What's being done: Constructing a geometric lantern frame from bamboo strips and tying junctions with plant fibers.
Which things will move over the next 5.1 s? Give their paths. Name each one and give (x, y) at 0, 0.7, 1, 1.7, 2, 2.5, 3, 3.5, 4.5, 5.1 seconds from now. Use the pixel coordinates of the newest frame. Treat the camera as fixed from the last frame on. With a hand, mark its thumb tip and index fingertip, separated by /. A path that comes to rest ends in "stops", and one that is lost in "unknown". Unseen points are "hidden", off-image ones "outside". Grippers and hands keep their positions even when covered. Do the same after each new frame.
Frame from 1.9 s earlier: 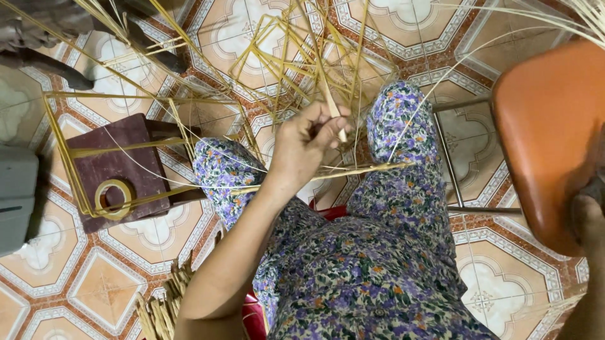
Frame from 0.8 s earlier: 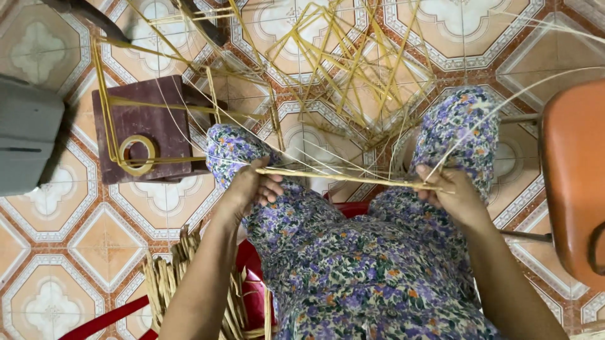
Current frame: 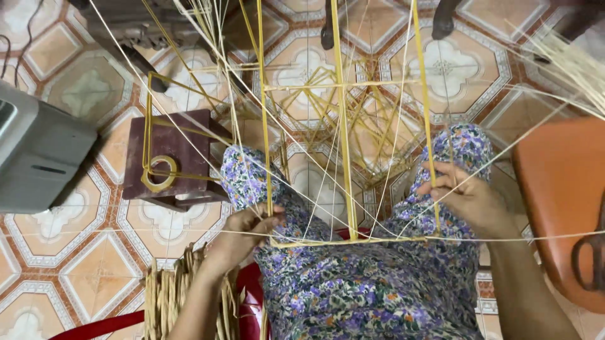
rectangular yellow frame with white strands: (340, 90) (276, 130) (239, 157) (213, 177) (216, 171) (215, 174) (226, 160) (223, 169) (234, 171) (234, 167)
tan plant fiber strip: (452, 165) (393, 163) (359, 165) (346, 166) (365, 197) hidden hidden hidden hidden hidden
left hand: (272, 222)/(279, 214) (261, 254)/(262, 251) (255, 278)/(256, 279) (228, 301)/(217, 288) (225, 299)/(217, 304) (239, 305)/(237, 311) (220, 264)/(205, 256) (237, 238)/(246, 237) (251, 211)/(255, 203) (279, 192)/(253, 194)
right hand: (433, 195)/(427, 167) (386, 186)/(380, 166) (355, 185)/(349, 179) (347, 191)/(336, 183) (376, 223)/(359, 208) (322, 251)/(323, 238) (304, 254)/(306, 241) (290, 211)/(287, 212) (266, 187)/(269, 181) (241, 175)/(254, 166)

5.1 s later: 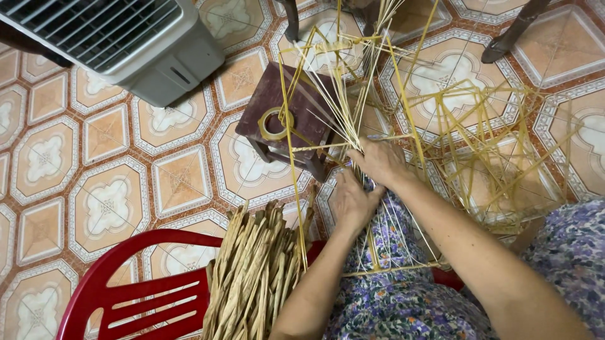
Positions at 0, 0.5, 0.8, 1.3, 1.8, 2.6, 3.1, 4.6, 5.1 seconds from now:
rectangular yellow frame with white strands: (352, 144) (353, 139) (369, 128) (421, 129) (446, 107) (482, 195) (480, 191) (488, 192) (490, 189)
tan plant fiber strip: hidden hidden hidden hidden (501, 299) hidden hidden (481, 187) (471, 194)
left hand: (385, 189)/(355, 178) (385, 178)/(355, 165) (383, 177)/(373, 160) (436, 177)/(421, 158) (424, 140)/(423, 142) (460, 194)/(447, 194) (462, 190)/(462, 188) (477, 188)/(478, 191) (469, 188)/(473, 183)
right hand: (350, 153)/(363, 150) (350, 131)/(370, 130) (350, 122)/(368, 130) (416, 104)/(431, 114) (510, 257)/(498, 253) (477, 232)/(476, 227) (465, 208)/(462, 206) (496, 191)/(498, 192) (479, 179)/(474, 173)

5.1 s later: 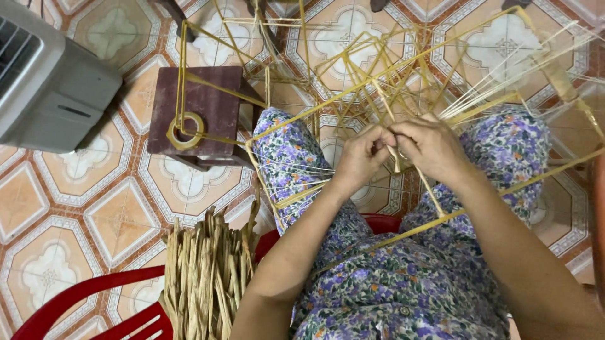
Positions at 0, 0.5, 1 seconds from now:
left hand: (391, 150)/(392, 145) (392, 154)/(389, 152) (368, 178)/(374, 168)
right hand: (397, 139)/(392, 135) (402, 143)/(405, 140) (410, 138)/(415, 134)

